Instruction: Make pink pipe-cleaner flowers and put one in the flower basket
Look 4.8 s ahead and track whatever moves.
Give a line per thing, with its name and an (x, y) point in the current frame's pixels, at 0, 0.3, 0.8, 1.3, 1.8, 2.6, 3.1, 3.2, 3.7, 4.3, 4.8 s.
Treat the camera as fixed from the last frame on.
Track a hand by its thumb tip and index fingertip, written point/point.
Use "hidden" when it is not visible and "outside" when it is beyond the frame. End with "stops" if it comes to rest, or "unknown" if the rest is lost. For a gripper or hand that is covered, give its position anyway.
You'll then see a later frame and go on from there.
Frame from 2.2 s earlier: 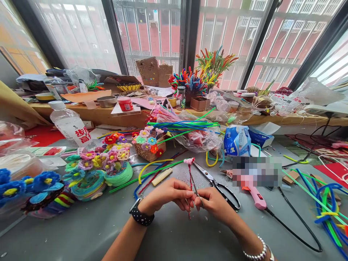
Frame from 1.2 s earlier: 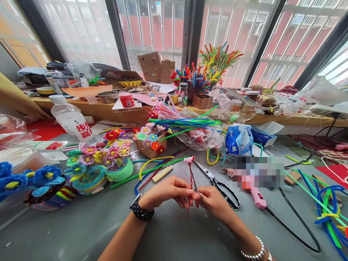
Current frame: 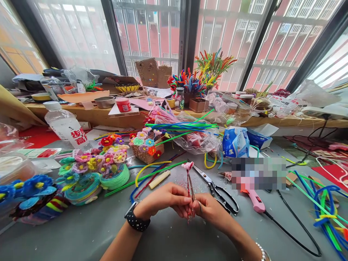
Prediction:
pink pipe-cleaner flower with red stem: (189, 186) (188, 185) (189, 182) (186, 177) (188, 178) (186, 178) (190, 178) stops
small metal scissors: (193, 196) (193, 195) (195, 190) (195, 188) (192, 194) stops
left hand: (194, 200)/(192, 210) (196, 201)/(194, 211) (194, 194)/(191, 204) (193, 189)/(186, 195) (193, 189)/(187, 193) (192, 190)/(187, 196) (192, 188)/(188, 195) stops
right hand: (194, 203)/(191, 218) (192, 200)/(191, 215) (194, 193)/(197, 211) (196, 196)/(190, 208) (193, 203)/(190, 215) (189, 200)/(193, 217) (195, 207)/(186, 218) (193, 206)/(188, 218) (191, 203)/(189, 215) (189, 201)/(192, 216) (191, 199)/(189, 215)

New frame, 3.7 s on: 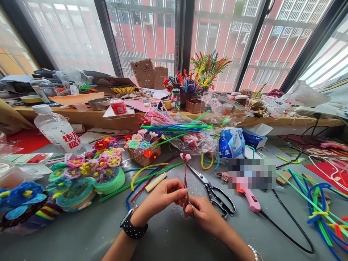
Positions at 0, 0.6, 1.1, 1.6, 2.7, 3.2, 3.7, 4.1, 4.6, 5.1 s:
left hand: (189, 191)/(184, 198) (189, 189)/(184, 197) (188, 190)/(184, 199) (189, 192)/(186, 201) (187, 189)/(184, 198) (187, 189)/(182, 196) (187, 190)/(182, 199) (188, 187)/(181, 198) (186, 187)/(181, 197) (184, 185)/(179, 194)
right hand: (187, 207)/(186, 218) (185, 205)/(189, 220) (187, 203)/(186, 218) (188, 203)/(186, 216) (190, 206)/(187, 221) (188, 205)/(188, 220) (186, 207)/(188, 224) (182, 204)/(189, 223) (182, 208)/(187, 225) (180, 206)/(191, 222)

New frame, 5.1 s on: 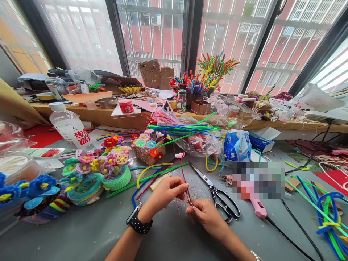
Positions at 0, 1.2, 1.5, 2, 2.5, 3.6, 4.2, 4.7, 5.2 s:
pink pipe-cleaner flower with red stem: (184, 179) (190, 181) (190, 181) (190, 181) (189, 179) (189, 180) (191, 180) (190, 179) (193, 182)
small metal scissors: (190, 200) (191, 198) (191, 198) (192, 199) (192, 195) stops
left hand: (189, 185)/(184, 194) (193, 191)/(188, 199) (193, 191)/(189, 201) (193, 190)/(188, 199) (192, 189)/(188, 198) (192, 190)/(188, 199) (193, 192)/(189, 200) (192, 190)/(188, 196) (195, 197)/(189, 201)
right hand: (185, 206)/(195, 222) (191, 205)/(194, 221) (189, 205)/(193, 222) (189, 206)/(193, 221) (189, 201)/(193, 219) (190, 201)/(194, 215) (188, 199)/(192, 216) (192, 200)/(190, 214) (192, 203)/(190, 219)

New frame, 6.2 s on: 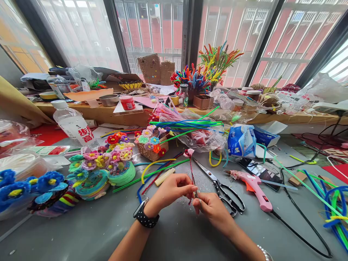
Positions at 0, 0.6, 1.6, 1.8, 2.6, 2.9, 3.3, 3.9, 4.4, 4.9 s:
pink pipe-cleaner flower with red stem: (192, 174) (192, 174) (187, 170) (189, 170) (180, 173) (183, 169) (184, 167) (185, 188) (189, 194) (193, 199)
small metal scissors: (196, 193) (195, 191) (206, 188) (205, 189) (203, 187) (215, 179) (223, 177) (218, 178) (203, 185) (203, 187)
left hand: (198, 188)/(192, 193) (198, 188)/(193, 193) (196, 179)/(194, 184) (196, 179)/(194, 185) (188, 170)/(190, 168) (191, 175)/(192, 170) (189, 176)/(194, 166) (194, 177)/(192, 177) (200, 188)/(190, 191) (203, 195)/(194, 196)
right hand: (193, 198)/(197, 216) (193, 197)/(199, 215) (195, 191)/(192, 193) (194, 192)/(192, 194) (191, 195)/(191, 200) (203, 181)/(201, 184) (210, 179)/(207, 180) (212, 179)/(198, 187) (200, 195)/(198, 211) (202, 191)/(202, 212)

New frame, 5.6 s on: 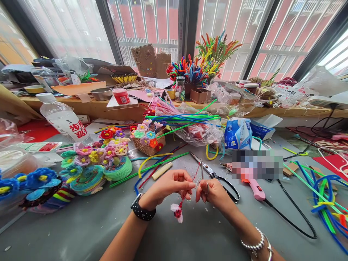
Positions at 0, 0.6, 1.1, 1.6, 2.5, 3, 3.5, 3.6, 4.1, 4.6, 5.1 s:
pink pipe-cleaner flower with red stem: (189, 188) (190, 190) (191, 190) (192, 188) (190, 188) (189, 189) (187, 196) (187, 197) (186, 193) stops
small metal scissors: (202, 176) (201, 179) (202, 177) (201, 177) (200, 178) (200, 179) (198, 182) (197, 182) stops
left hand: (196, 184)/(191, 186) (198, 187)/(193, 188) (199, 187)/(193, 187) (198, 186)/(193, 188) (198, 182)/(194, 188) (197, 183)/(192, 191) (195, 186)/(189, 194) (195, 186)/(189, 195) (194, 185)/(189, 188) stops
right hand: (201, 180)/(194, 204) (211, 177)/(190, 206) (204, 181)/(197, 208) (203, 182)/(198, 206) (202, 183)/(197, 206) (198, 183)/(199, 205) (194, 187)/(194, 210) (194, 188)/(194, 210) (199, 189)/(189, 208) (193, 193)/(195, 217) (197, 193)/(191, 215)

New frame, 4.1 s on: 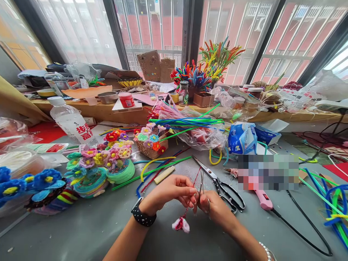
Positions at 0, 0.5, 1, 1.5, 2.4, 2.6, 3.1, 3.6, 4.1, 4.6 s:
pink pipe-cleaner flower with red stem: (190, 199) (191, 199) (191, 198) (192, 200) (194, 203) (193, 205) (195, 203) (193, 200) (194, 202) (194, 203)
small metal scissors: (201, 188) (199, 191) (199, 190) (198, 190) (203, 186) (202, 186) (211, 180) (202, 186) stops
left hand: (198, 190)/(193, 194) (199, 190)/(193, 193) (199, 191)/(191, 193) (200, 191)/(192, 194) (202, 193)/(195, 197) (202, 196)/(196, 199) (203, 197)/(194, 197) (202, 192)/(194, 194) (203, 197)/(196, 197) (203, 198)/(195, 197)
right hand: (203, 195)/(192, 215) (197, 200)/(198, 225) (201, 200)/(194, 222) (196, 199)/(196, 223) (203, 193)/(197, 216) (204, 195)/(197, 214) (210, 183)/(206, 211) (206, 195)/(204, 215) (203, 195)/(199, 221) (203, 195)/(198, 220)

